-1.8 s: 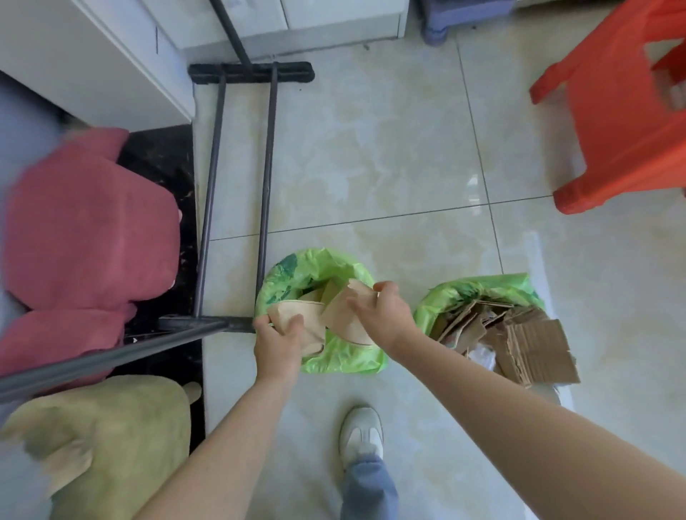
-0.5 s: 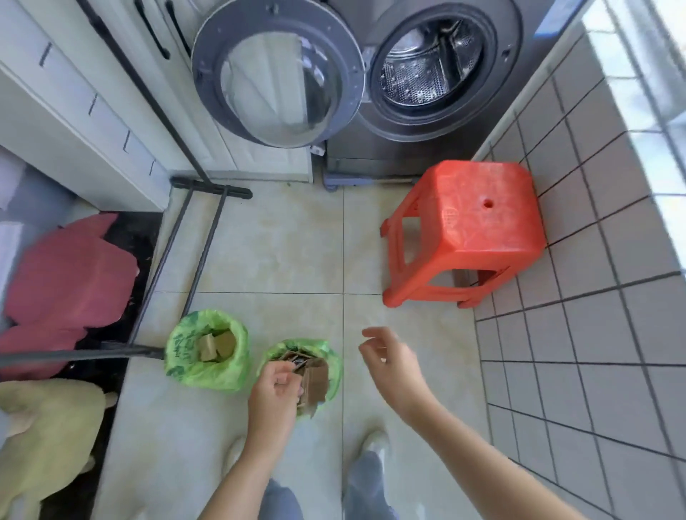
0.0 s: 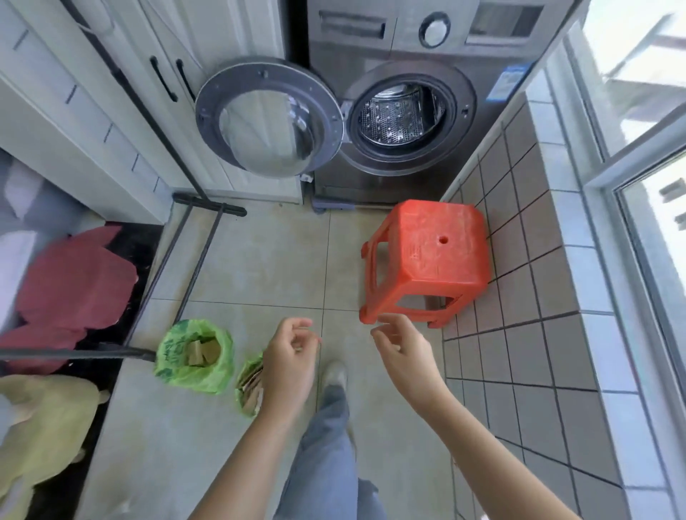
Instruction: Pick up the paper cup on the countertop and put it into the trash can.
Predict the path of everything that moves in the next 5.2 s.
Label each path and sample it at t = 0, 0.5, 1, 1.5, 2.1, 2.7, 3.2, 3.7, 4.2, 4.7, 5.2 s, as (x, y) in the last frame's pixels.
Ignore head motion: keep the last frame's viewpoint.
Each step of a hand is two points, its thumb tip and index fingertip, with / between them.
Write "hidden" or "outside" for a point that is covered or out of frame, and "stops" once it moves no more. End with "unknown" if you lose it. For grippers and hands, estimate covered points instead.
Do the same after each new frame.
brown paper cup: hidden hidden outside outside outside outside outside outside outside outside (54, 112)
brown paper cup: hidden hidden outside outside hidden hidden hidden outside outside outside (61, 57)
left hand: (311, 335)/(314, 327) (281, 143)/(283, 136) outside outside outside outside outside outside outside outside (28, 102)/(25, 120)
right hand: (380, 332)/(376, 319) (362, 125)/(359, 116) outside outside outside outside outside outside outside outside (50, 24)/(15, 7)

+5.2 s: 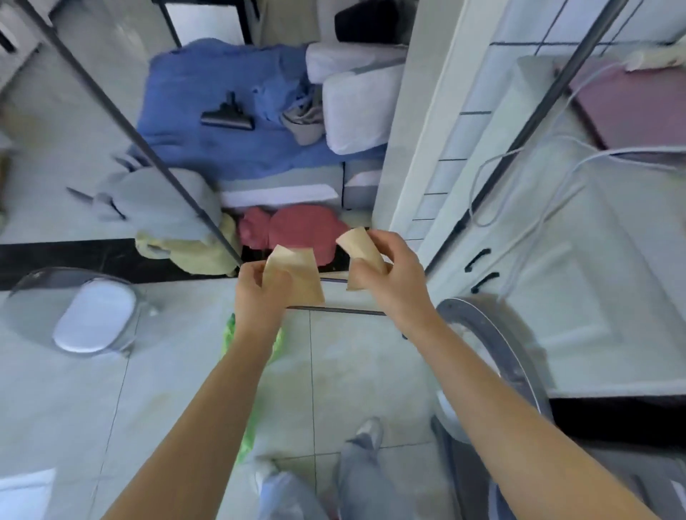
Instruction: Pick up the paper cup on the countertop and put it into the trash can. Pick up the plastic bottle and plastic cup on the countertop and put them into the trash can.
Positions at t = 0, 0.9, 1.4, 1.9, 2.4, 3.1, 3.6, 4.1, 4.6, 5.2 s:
brown paper cup: (297, 276) (179, 380) (205, 336) (231, 344) (237, 342) hidden hidden hidden hidden hidden
brown paper cup: (361, 254) (246, 347) (253, 322) (262, 330) (258, 342) stops
left hand: (282, 270)/(276, 265) (164, 383)/(161, 382) (196, 338)/(192, 336) (222, 349)/(220, 346) (227, 354)/(229, 350) (253, 301)/(258, 295) (377, 309)/(387, 304) (652, 312)/(674, 306) outside outside
right hand: (355, 262)/(363, 232) (230, 341)/(241, 341) (242, 318)/(248, 312) (253, 327)/(259, 319) (260, 328)/(264, 320) (283, 303)/(284, 289) (408, 345)/(421, 328) outside outside outside

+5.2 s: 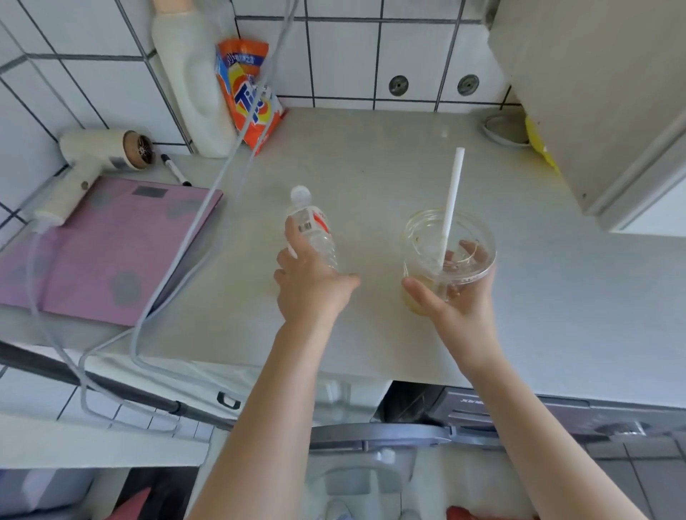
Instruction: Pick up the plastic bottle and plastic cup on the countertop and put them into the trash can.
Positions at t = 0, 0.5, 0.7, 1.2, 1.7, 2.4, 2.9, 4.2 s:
clear plastic bottle with red and white label: (315, 238) (321, 231) (308, 243) (224, 433) outside outside outside outside
clear plastic cup with lid and white straw: (443, 261) (439, 258) (429, 261) (367, 382) outside outside outside outside
left hand: (351, 278)/(291, 220) (347, 268)/(300, 226) (339, 292)/(289, 242) (298, 480)/(195, 468) outside outside outside outside
right hand: (404, 281)/(457, 241) (398, 275)/(443, 244) (388, 283)/(430, 246) (353, 480)/(367, 365) outside outside outside outside

